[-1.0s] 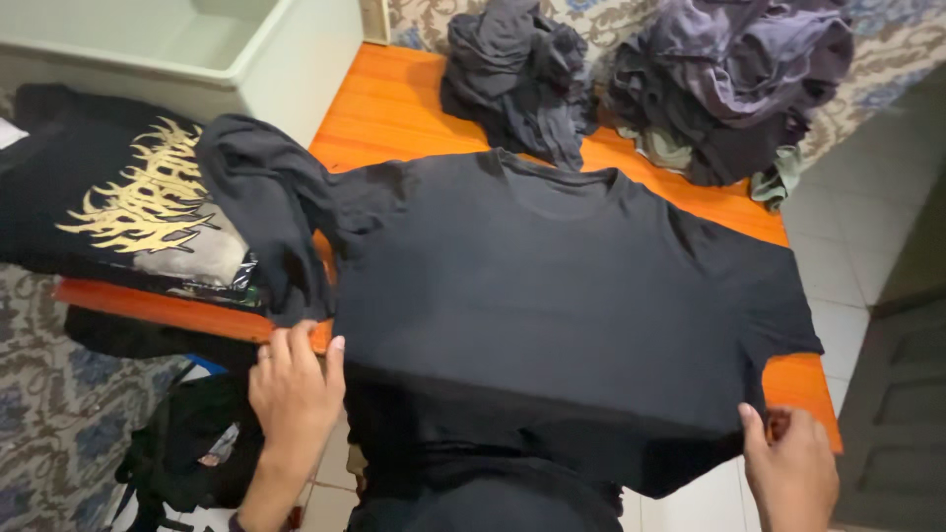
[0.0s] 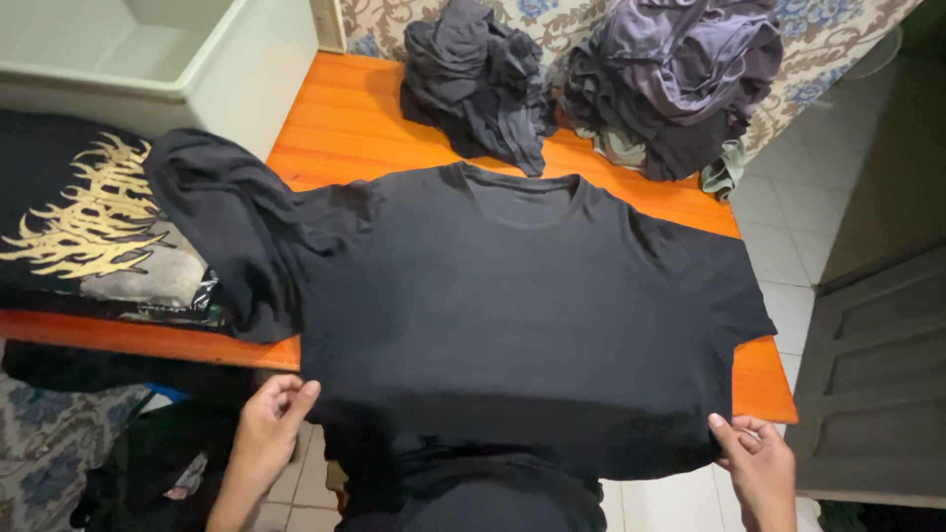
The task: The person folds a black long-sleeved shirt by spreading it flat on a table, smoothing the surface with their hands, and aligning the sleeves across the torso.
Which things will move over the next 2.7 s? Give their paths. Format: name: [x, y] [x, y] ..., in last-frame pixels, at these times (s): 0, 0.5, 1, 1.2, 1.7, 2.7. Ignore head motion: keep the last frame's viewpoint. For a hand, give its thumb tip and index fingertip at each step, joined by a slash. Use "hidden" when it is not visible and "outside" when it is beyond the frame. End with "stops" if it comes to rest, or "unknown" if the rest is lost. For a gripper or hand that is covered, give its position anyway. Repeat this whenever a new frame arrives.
black long-sleeved shirt: [510, 325] [512, 315] [519, 302] [517, 291] [523, 291] [526, 325]
left hand: [311, 385]/[307, 390] [269, 345]/[283, 344] [301, 139]/[298, 167] [347, 119]/[340, 149] [370, 271]/[335, 250] [335, 368]/[313, 366]
right hand: [718, 422]/[729, 424] [774, 398]/[760, 400] [799, 233]/[784, 228] [735, 199]/[720, 203] [709, 310]/[735, 298] [718, 357]/[739, 346]

